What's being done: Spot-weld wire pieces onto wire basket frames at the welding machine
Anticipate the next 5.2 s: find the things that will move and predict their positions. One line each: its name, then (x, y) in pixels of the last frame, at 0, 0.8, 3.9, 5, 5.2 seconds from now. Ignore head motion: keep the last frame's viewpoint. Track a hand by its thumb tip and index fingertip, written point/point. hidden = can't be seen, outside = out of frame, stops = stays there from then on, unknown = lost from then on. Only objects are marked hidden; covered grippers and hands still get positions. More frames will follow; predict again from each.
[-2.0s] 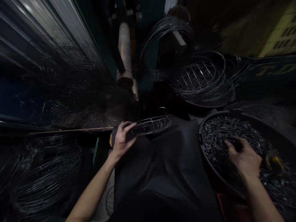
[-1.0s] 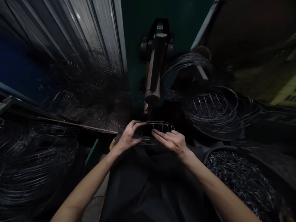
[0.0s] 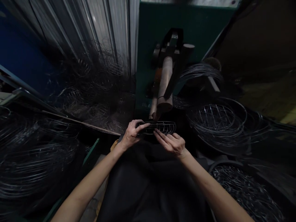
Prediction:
oval wire basket frame: (156, 129) (156, 128) (156, 140) (158, 134) (158, 133)
left hand: (144, 134)/(149, 124) (144, 133)/(149, 122) (146, 141)/(152, 130) (146, 139)/(150, 126) (146, 139)/(151, 126)

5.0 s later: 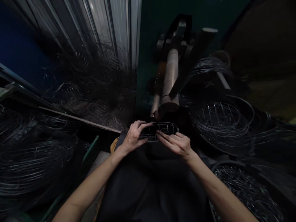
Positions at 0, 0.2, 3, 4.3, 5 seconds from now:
oval wire basket frame: (159, 132) (159, 131) (157, 140) (156, 135) (158, 130)
left hand: (146, 137)/(151, 124) (147, 136)/(152, 124) (144, 142)/(145, 127) (146, 138)/(150, 126) (149, 135)/(151, 124)

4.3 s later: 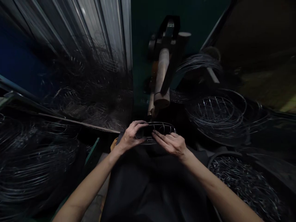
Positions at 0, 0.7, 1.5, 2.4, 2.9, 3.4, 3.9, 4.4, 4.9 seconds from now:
oval wire basket frame: (155, 133) (157, 128) (157, 125) (154, 137) (153, 144) (155, 139) (156, 142) (157, 138) (157, 134)
left hand: (146, 137)/(148, 124) (148, 134)/(149, 122) (148, 130)/(150, 119) unknown
right hand: (160, 138)/(151, 135) (161, 135)/(154, 132) (160, 131)/(154, 128) (220, 165)/(211, 156) (232, 175)/(232, 179) (202, 177)/(202, 170) (172, 151)/(167, 142) (162, 142)/(155, 137) (163, 137)/(155, 137)

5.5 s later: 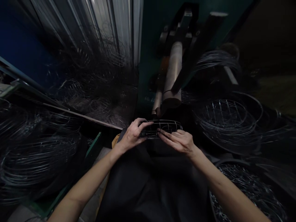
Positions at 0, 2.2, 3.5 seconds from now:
oval wire basket frame: (161, 129) (156, 140) (159, 131)
left hand: (146, 136)/(153, 122) (144, 140)/(144, 129) (150, 135)/(152, 123)

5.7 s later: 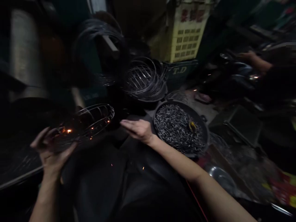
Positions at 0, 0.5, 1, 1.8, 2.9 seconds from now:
oval wire basket frame: hidden hidden (119, 131) (117, 131) (113, 121)

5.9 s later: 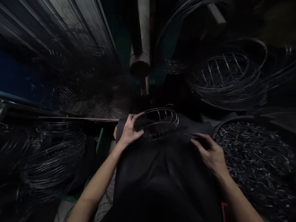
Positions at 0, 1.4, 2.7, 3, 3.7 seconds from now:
oval wire basket frame: (157, 123) (157, 121) (155, 112) (155, 112) (154, 110)
left hand: (141, 128)/(143, 113) (144, 127)/(149, 112) (142, 121)/(144, 108) (143, 121)/(144, 108) (145, 119)/(144, 106)

